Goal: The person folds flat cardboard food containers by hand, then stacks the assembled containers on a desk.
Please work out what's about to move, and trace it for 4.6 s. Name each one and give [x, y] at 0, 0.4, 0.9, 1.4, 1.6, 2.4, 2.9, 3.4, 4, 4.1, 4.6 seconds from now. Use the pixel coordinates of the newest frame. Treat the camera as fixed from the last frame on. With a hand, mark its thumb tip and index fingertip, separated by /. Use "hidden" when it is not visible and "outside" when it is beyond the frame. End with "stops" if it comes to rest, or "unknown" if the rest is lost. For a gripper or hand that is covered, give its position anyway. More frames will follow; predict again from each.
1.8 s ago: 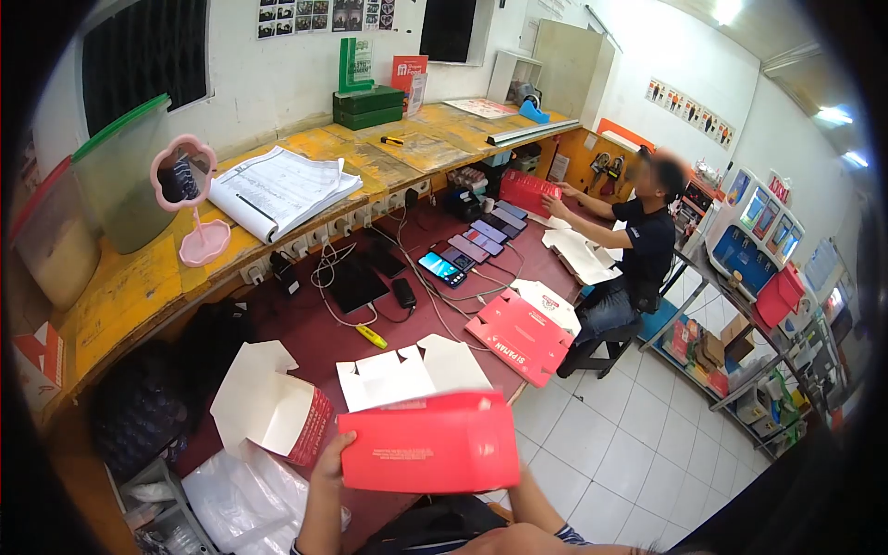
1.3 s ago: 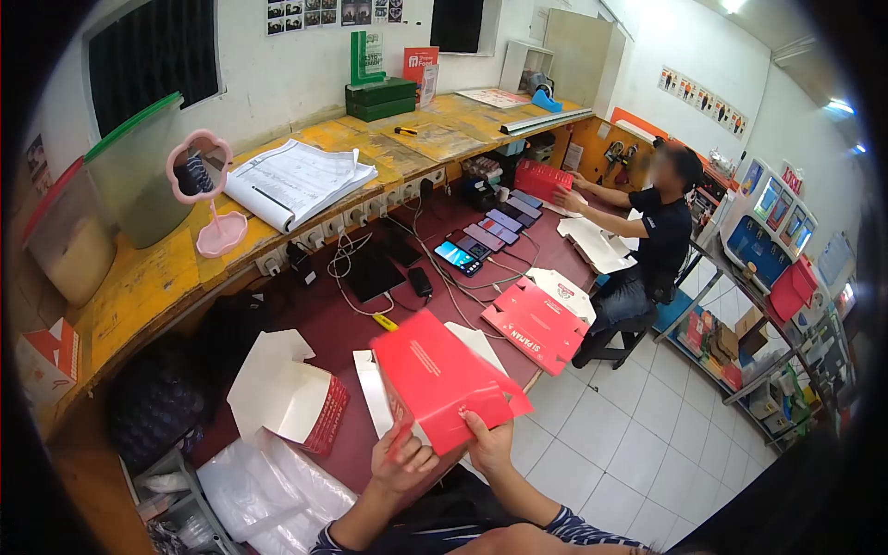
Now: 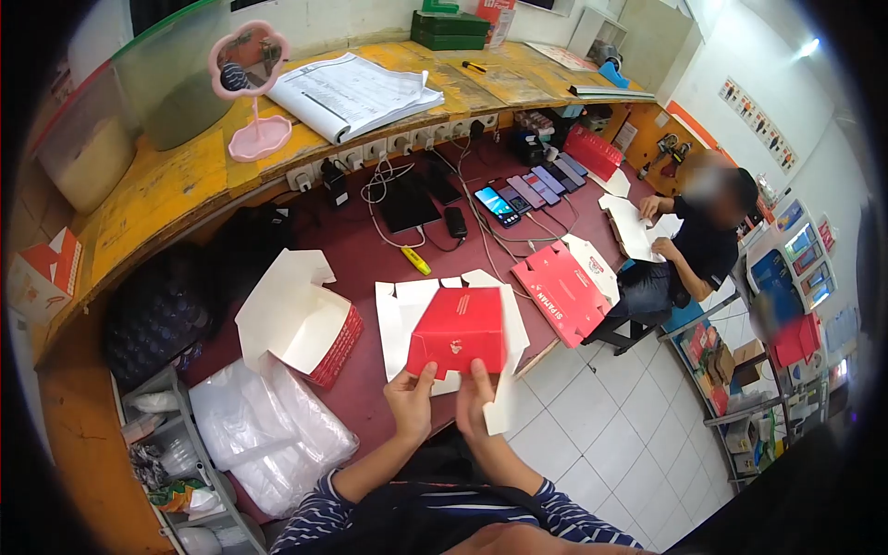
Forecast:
red and white cardboard food box: [458, 333] [435, 351] [336, 313] [289, 315] [289, 319] [313, 316] stops
red and white cardboard food box: [398, 319] [398, 319] [398, 319] [398, 319] [398, 319] [398, 319] [398, 319] [467, 323] [510, 307] [509, 308] [607, 356]
left hand: [431, 362]/[434, 364] [415, 364]/[417, 387] [331, 367]/[320, 353] [302, 386]/[302, 381] [305, 390]/[306, 385] [303, 378]/[298, 363] [343, 372]/[327, 359] [451, 398]/[449, 355] [457, 337]/[466, 344] [457, 338]/[466, 339] [501, 378]/[490, 354]
right hand: [474, 361]/[491, 338] [434, 363]/[452, 350] [350, 393]/[356, 378] [299, 370]/[308, 364] [305, 375]/[312, 369] [302, 363]/[310, 365] [403, 330]/[410, 314] [482, 383]/[488, 371] [471, 399]/[448, 401] [495, 382]/[475, 379] [541, 393]/[554, 395]

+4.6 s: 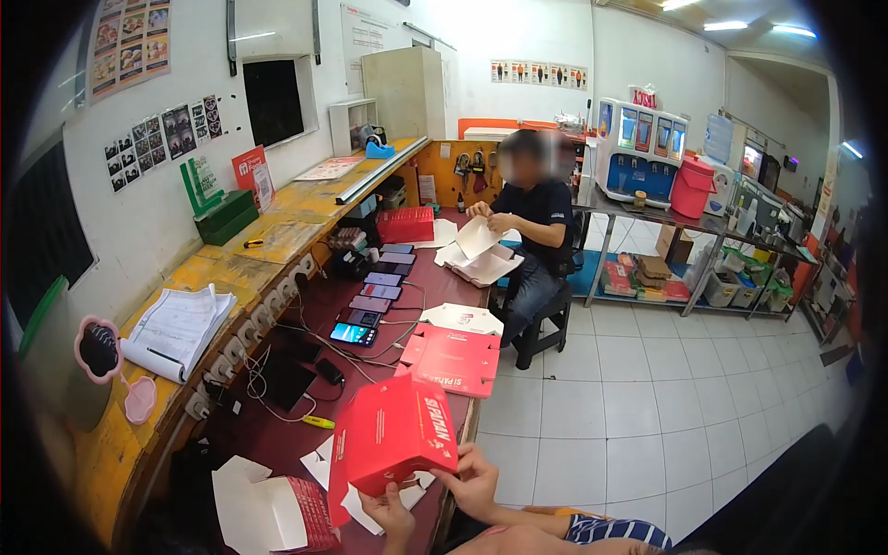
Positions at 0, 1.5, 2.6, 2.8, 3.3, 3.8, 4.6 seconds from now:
red and white cardboard food box: [395, 437] [370, 474] [395, 458] [396, 458] [337, 485] [248, 518] [272, 506]
left hand: [395, 480]/[376, 468] [358, 515]/[374, 499] [348, 499]/[357, 488] [366, 505]/[376, 511] [351, 519]/[321, 509] [306, 554]/[300, 553] outside/[310, 551]
right hand: [430, 472]/[442, 467] [432, 473]/[423, 469] [409, 479]/[409, 457] [403, 497]/[400, 475] [343, 527]/[338, 512] [287, 550]/[290, 543] [297, 549]/[301, 547]

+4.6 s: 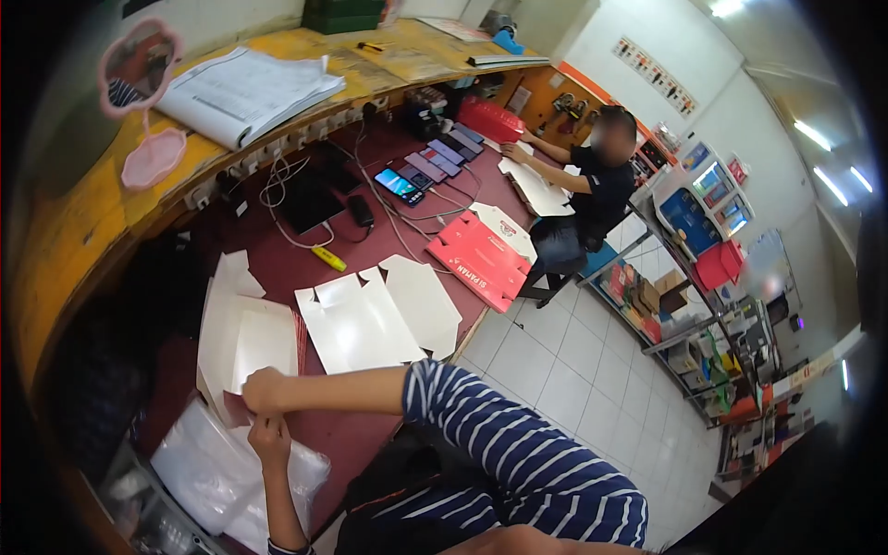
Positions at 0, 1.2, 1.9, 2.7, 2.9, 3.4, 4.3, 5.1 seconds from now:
red and white cardboard food box: [377, 319] [377, 319] [399, 314] [439, 312] [452, 321] [459, 336] [493, 345] [434, 318]
left hand: [280, 420]/[275, 410] [284, 396]/[257, 396] [382, 343]/[381, 346] [428, 357]/[434, 339] [363, 341]/[408, 320] [366, 352]/[388, 342] [398, 372]/[431, 359] [397, 357]/[406, 342]
right hand: [262, 405]/[266, 402] [268, 280]/[272, 281] [399, 399]/[392, 416] [473, 353]/[475, 341] [475, 351]/[488, 330] [466, 377]/[455, 353] [490, 350]/[492, 336] [455, 346]/[454, 327]

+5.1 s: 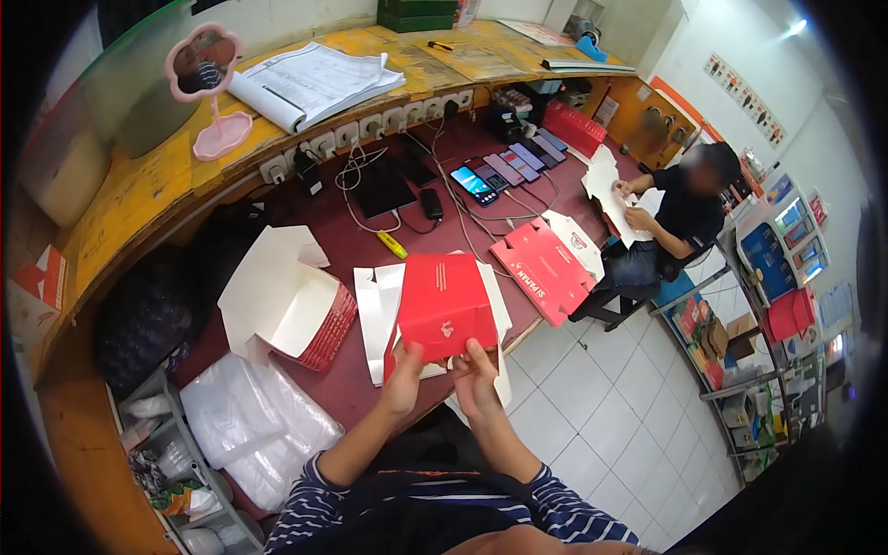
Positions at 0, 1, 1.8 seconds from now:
red and white cardboard food box: [447, 308] [399, 334] [276, 304]
left hand: [408, 340]/[423, 328] [356, 365]/[330, 339] [285, 370]/[284, 365]
right hand: [471, 342]/[478, 324] [359, 374]/[360, 352] [294, 358]/[299, 353]

